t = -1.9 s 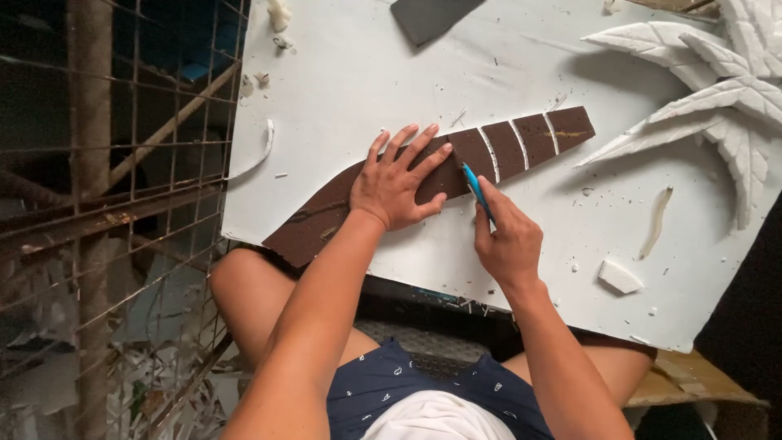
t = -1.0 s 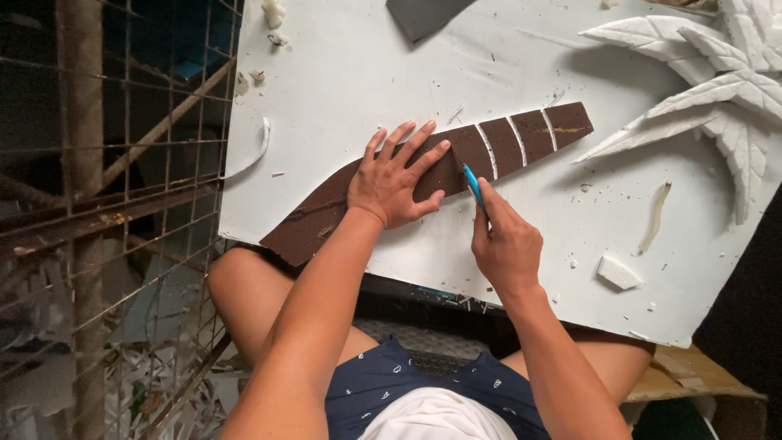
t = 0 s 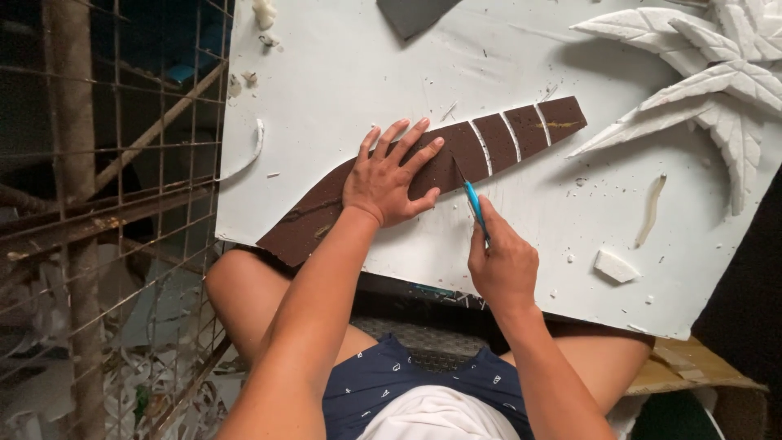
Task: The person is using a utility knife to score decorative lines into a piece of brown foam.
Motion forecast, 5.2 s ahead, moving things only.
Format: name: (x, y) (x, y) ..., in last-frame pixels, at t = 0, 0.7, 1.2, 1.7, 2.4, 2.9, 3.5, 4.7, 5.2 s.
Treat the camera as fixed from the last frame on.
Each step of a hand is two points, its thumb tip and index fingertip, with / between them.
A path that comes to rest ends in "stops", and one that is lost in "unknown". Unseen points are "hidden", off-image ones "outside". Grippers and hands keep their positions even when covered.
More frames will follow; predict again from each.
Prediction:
blue utility knife: (474, 204) (470, 220) (468, 236) (476, 255) (487, 175) (482, 177) (479, 173) (485, 174) (487, 181)
right hand: (480, 226)/(479, 198) (468, 242)/(476, 216) (466, 261)/(473, 234) (473, 280)/(485, 251) (490, 192)/(490, 163) (489, 192)/(484, 165) (488, 187)/(485, 158) (496, 191)/(487, 159) (501, 197)/(493, 167)

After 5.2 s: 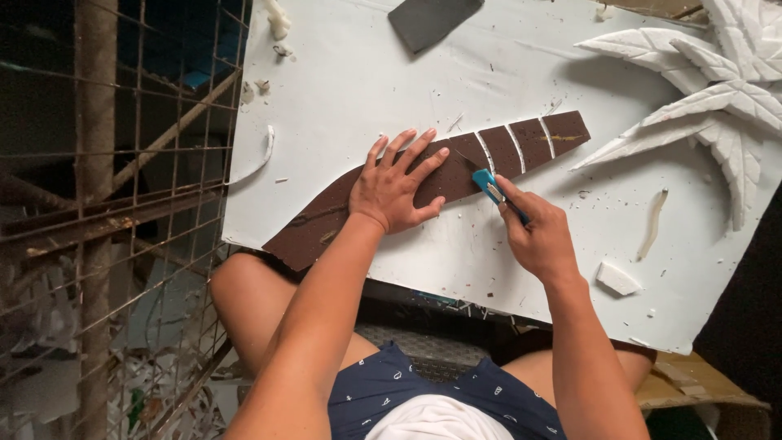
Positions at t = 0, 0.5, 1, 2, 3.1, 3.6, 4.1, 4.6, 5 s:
blue utility knife: (492, 191) (497, 204) (497, 218) (497, 241) (468, 189) (460, 192) (460, 196) (459, 205) (461, 214)
right hand: (505, 207)/(498, 177) (509, 221)/(503, 194) (508, 235)/(502, 209) (504, 259)/(505, 233) (475, 216)/(471, 183) (461, 221)/(462, 188) (459, 224)/(464, 191) (457, 235)/(464, 203) (456, 241)/(467, 210)

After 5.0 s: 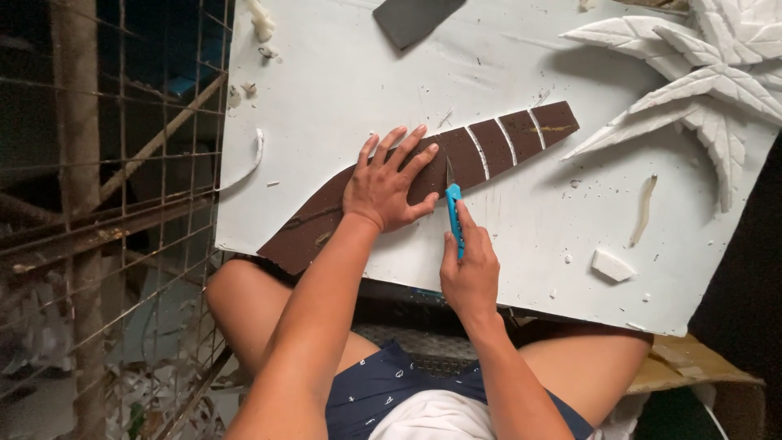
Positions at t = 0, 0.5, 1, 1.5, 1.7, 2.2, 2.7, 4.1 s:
blue utility knife: (455, 209) (453, 217) (452, 226) (450, 233) (450, 236) (448, 240) (464, 208) (449, 190)
right hand: (451, 237)/(461, 206) (446, 243)/(458, 212) (442, 249)/(459, 217) (437, 254)/(457, 225) (437, 256)/(456, 226) (437, 261)/(458, 233) (460, 231)/(469, 201) (449, 221)/(457, 185)

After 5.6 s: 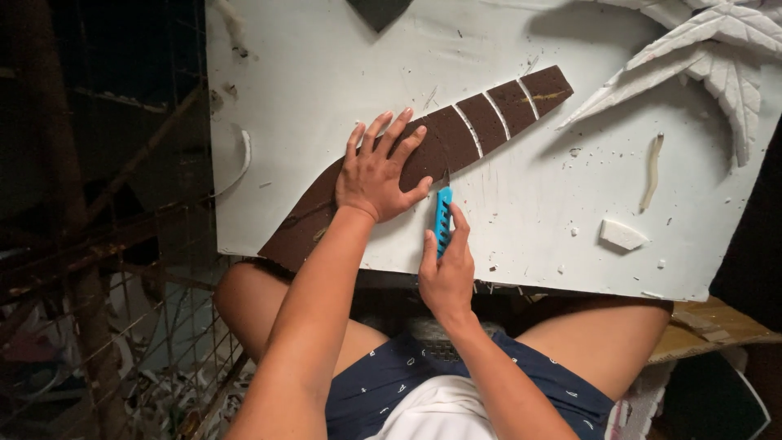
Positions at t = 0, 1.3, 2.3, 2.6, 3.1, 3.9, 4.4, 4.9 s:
blue utility knife: (442, 214) (476, 151) (473, 152) (483, 171) (486, 200) (468, 222) (473, 219) (450, 213)
right hand: (432, 236)/(455, 205) (491, 165)/(481, 140) (491, 161)/(478, 139) (501, 184)/(490, 162) (496, 218)/(490, 193) (465, 241)/(472, 206) (474, 239)/(475, 205) (446, 234)/(456, 199)

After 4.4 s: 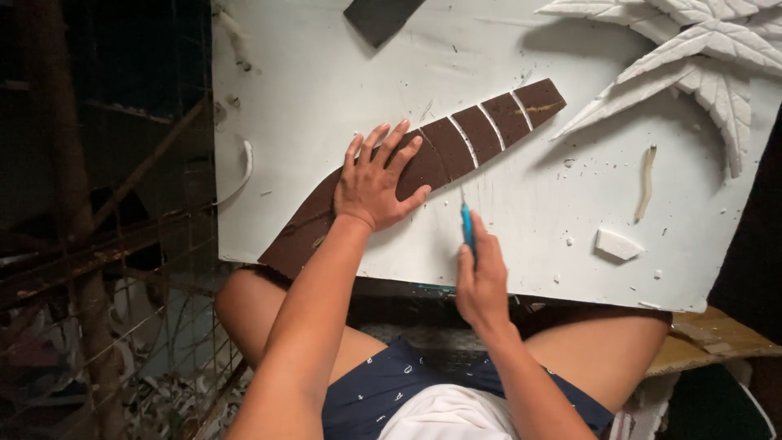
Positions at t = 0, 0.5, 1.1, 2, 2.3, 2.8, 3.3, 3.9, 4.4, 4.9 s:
blue utility knife: (468, 227) (445, 221) (444, 225) (519, 168) (520, 141) (518, 141) (519, 145) (519, 143) (520, 146) (524, 150)
long tapered brown foam piece: (401, 172) (401, 172) (401, 172) (401, 172) (401, 172) (401, 172) (401, 172) (403, 180) (419, 165) (420, 168)
left hand: (426, 190)/(419, 139) (427, 189)/(418, 139) (428, 188)/(419, 140) (429, 189)/(421, 137) (429, 191)/(423, 137) (466, 187)/(456, 128) (487, 207)/(487, 203) (398, 231)/(376, 176) (422, 191)/(394, 161) (420, 177)/(412, 134)
right hand: (469, 247)/(470, 214) (442, 242)/(451, 208) (431, 242)/(446, 216) (516, 190)/(531, 160) (518, 162)/(534, 138) (520, 166)/(535, 142) (520, 166)/(535, 145) (520, 167)/(537, 144) (521, 170)/(536, 147) (522, 176)/(534, 144)

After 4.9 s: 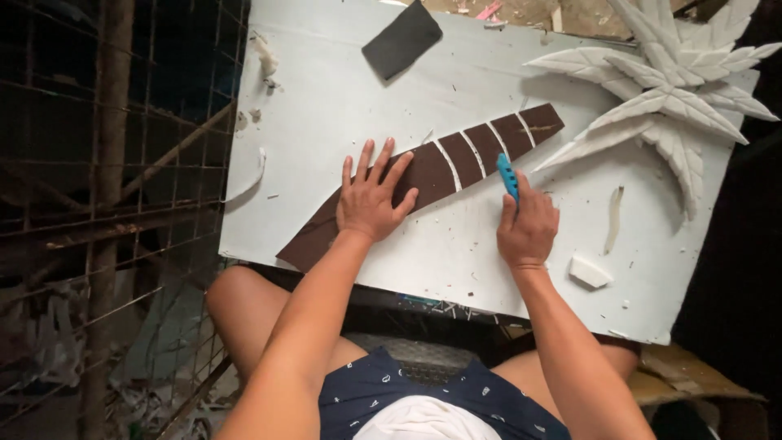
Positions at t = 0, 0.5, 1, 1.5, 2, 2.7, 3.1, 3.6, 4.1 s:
blue utility knife: (507, 176) (442, 193) (438, 192) (438, 190) (440, 185) (442, 192) (445, 200) (448, 217) (447, 233)
right hand: (505, 198)/(516, 172) (444, 211)/(443, 184) (445, 210)/(439, 183) (447, 210)/(441, 183) (452, 205)/(443, 178) (451, 212)/(446, 188) (453, 221)/(448, 199) (451, 237)/(449, 215) (446, 254)/(447, 233)

